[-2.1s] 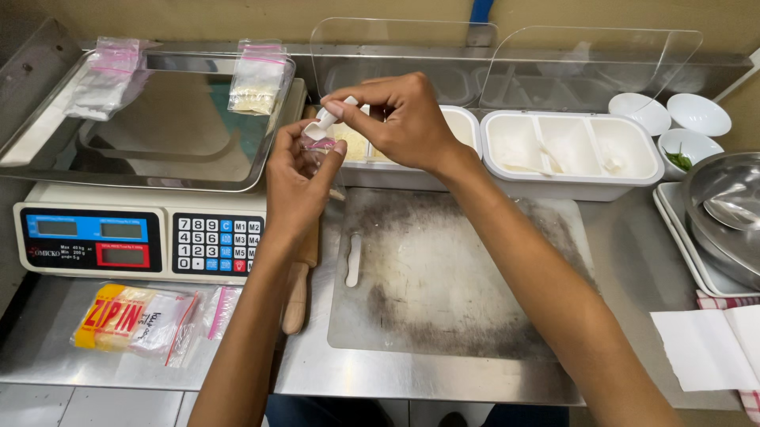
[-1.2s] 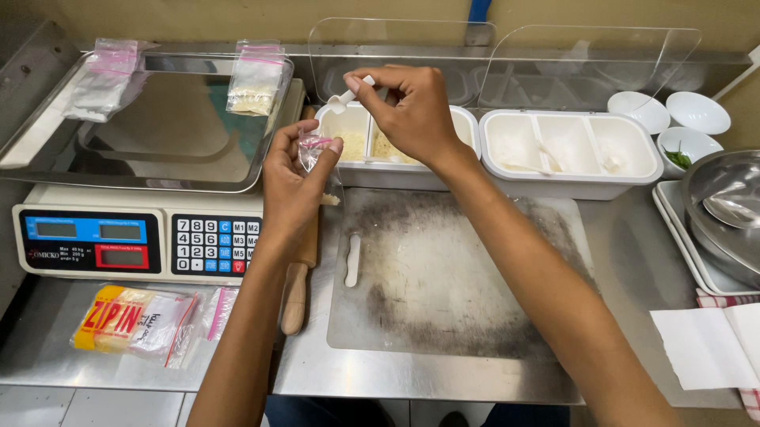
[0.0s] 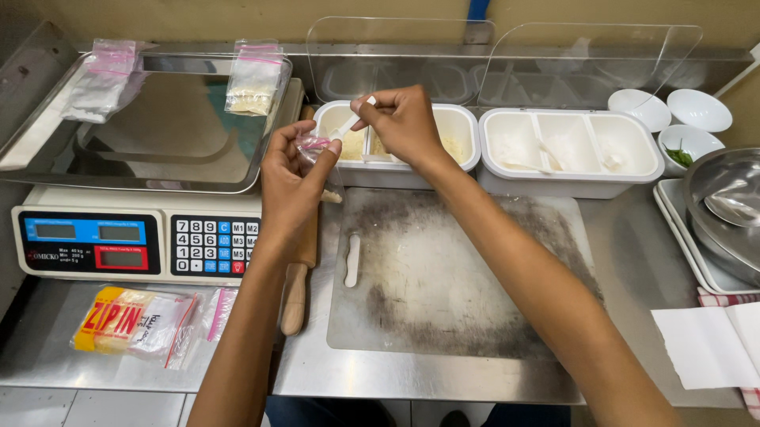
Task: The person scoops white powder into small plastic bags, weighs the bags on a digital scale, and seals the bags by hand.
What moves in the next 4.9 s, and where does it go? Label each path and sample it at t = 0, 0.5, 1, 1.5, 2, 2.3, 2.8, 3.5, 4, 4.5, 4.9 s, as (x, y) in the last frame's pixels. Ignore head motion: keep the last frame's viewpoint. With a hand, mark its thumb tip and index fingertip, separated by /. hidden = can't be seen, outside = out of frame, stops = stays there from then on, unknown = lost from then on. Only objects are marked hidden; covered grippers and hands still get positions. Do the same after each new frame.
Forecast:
small white plastic spoon: (351, 121) (360, 101) (354, 91) (339, 104) (331, 113) (329, 111) (352, 112) (351, 125) (358, 104) (359, 88) (351, 91)
right hand: (362, 108)/(351, 108) (370, 79)/(365, 94) (366, 65)/(359, 78) (345, 77)/(341, 95) (332, 92)/(329, 108) (330, 97)/(324, 99) (352, 91)/(352, 111) (350, 127)/(338, 129) (364, 84)/(362, 98) (372, 63)/(366, 77) (360, 67)/(354, 76)

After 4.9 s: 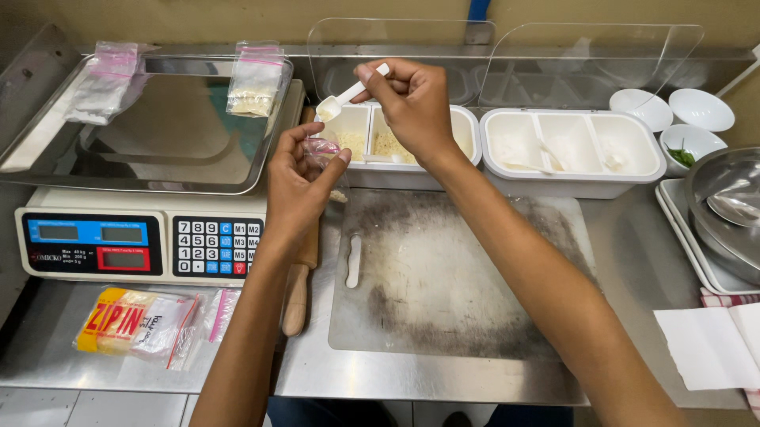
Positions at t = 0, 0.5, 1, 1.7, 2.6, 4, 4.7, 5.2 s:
small clear zip bag with pink seal: (323, 163) (322, 163) (322, 162) (326, 165) (348, 170) (491, 198) stops
small white plastic spoon: (351, 93) (340, 104) (338, 105) (352, 127) hidden (358, 157) stops
left hand: (345, 153)/(322, 127) (343, 152)/(319, 127) (344, 151)/(319, 128) (343, 147)/(319, 125) (350, 166)/(334, 120) (492, 216)/(483, 185) (488, 208)/(490, 202) (491, 202)/(495, 193)
right hand: (360, 68)/(354, 77) (342, 81)/(342, 92) (342, 83)/(339, 95) (349, 119)/(342, 120) (418, 164)/(410, 155) (510, 201)/(504, 198) (496, 219)/(496, 210) (493, 231)/(491, 223)

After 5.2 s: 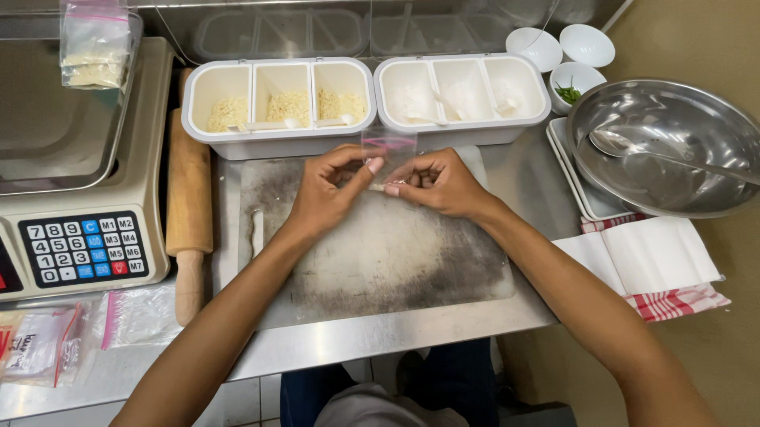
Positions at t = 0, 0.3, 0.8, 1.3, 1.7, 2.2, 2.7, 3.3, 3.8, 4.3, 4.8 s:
small clear zip bag with pink seal: (388, 161) (382, 157) (386, 161) (383, 177) (379, 182) (380, 179) (399, 161) (403, 162) (397, 170) (400, 182) (403, 179)
left hand: (380, 163)/(384, 153) (368, 145)/(387, 154) (380, 157)/(387, 158) (347, 147)/(379, 144) (323, 141)/(381, 148) (348, 153)/(387, 152) (396, 181)/(403, 180) (398, 187)/(397, 166) (389, 163)/(385, 143) (389, 172)/(389, 160) (392, 189)/(380, 147)
right hand: (390, 191)/(389, 183) (391, 189)/(390, 185) (392, 187)/(387, 177) (389, 195)/(386, 180) (392, 190)/(391, 179) (400, 183)/(398, 178) (413, 152)/(411, 147) (418, 149)/(419, 153) (408, 164)/(409, 164) (398, 166)/(397, 158) (404, 160)/(401, 155)

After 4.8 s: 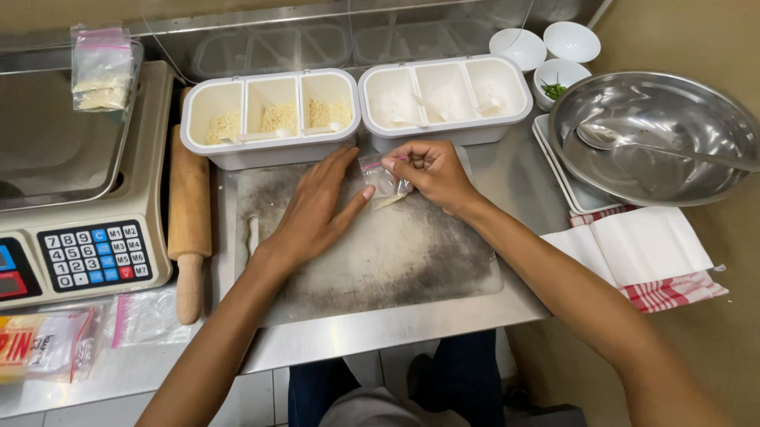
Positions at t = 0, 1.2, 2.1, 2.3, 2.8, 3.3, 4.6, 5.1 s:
left hand: (371, 190)/(359, 151) (350, 229)/(347, 198) (300, 205)/(237, 189) (304, 232)/(243, 212) (255, 357)/(229, 309) (298, 227)/(288, 230) (377, 186)/(375, 165) (356, 166)/(362, 164)
right hand: (386, 162)/(384, 158) (386, 164)/(385, 161) (386, 167)/(383, 164) (387, 167)/(383, 163) (384, 168)/(382, 174) (386, 165)/(384, 161) stops

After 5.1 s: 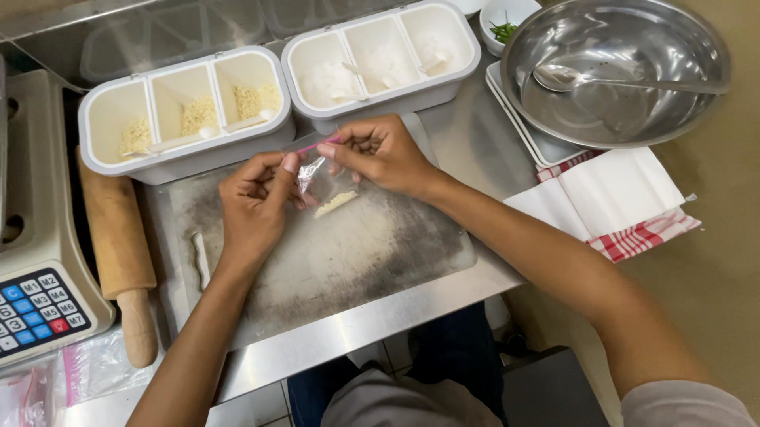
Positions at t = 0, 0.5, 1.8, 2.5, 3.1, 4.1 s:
small clear zip bag with pink seal: (325, 177) (308, 173) (322, 153) (313, 148) (316, 178) (302, 168)
left hand: (291, 159)/(300, 155) (277, 156)/(284, 148) (263, 159)/(265, 151) (324, 187)/(295, 142) (313, 175)/(321, 168) (279, 158)/(278, 153)
right hand: (322, 152)/(318, 147) (312, 199)/(304, 187) (327, 157)/(324, 148) (322, 166)/(311, 165) (317, 163)/(313, 150) (321, 148)/(319, 142)

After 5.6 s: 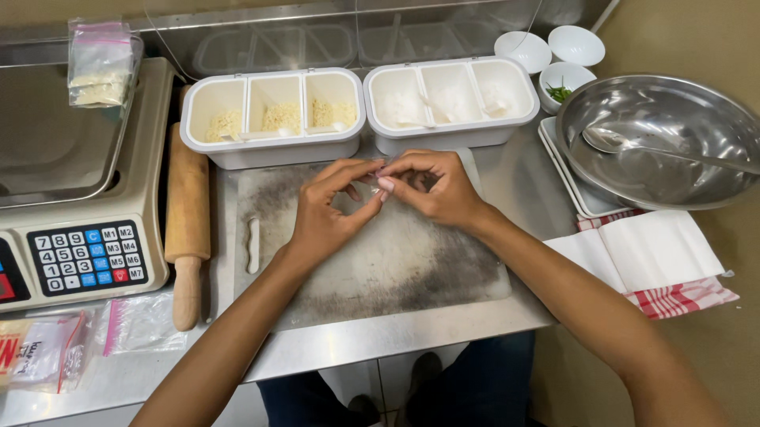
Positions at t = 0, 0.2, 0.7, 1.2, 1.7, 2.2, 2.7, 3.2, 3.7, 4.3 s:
small clear zip bag with pink seal: (375, 184) (370, 185) (374, 177) (382, 190) (378, 181) (380, 169) (380, 168) (387, 174) (387, 187) (383, 191)
left hand: (384, 194)/(384, 163) (384, 192)/(381, 166) (361, 170)/(365, 155) (378, 180)/(376, 170) (364, 168)/(362, 160) (386, 199)/(385, 158) (389, 200)/(382, 159) (375, 182)/(378, 171) (373, 183)/(373, 171) (366, 174)/(368, 166)
right hand: (381, 183)/(378, 177) (379, 179)/(372, 185) (399, 157)/(405, 175) (388, 176)/(385, 177) (393, 164)/(393, 157) (393, 162)/(392, 153) (386, 175)/(379, 166) (391, 167)/(401, 137) (384, 176)/(384, 162) (388, 174)/(383, 163)

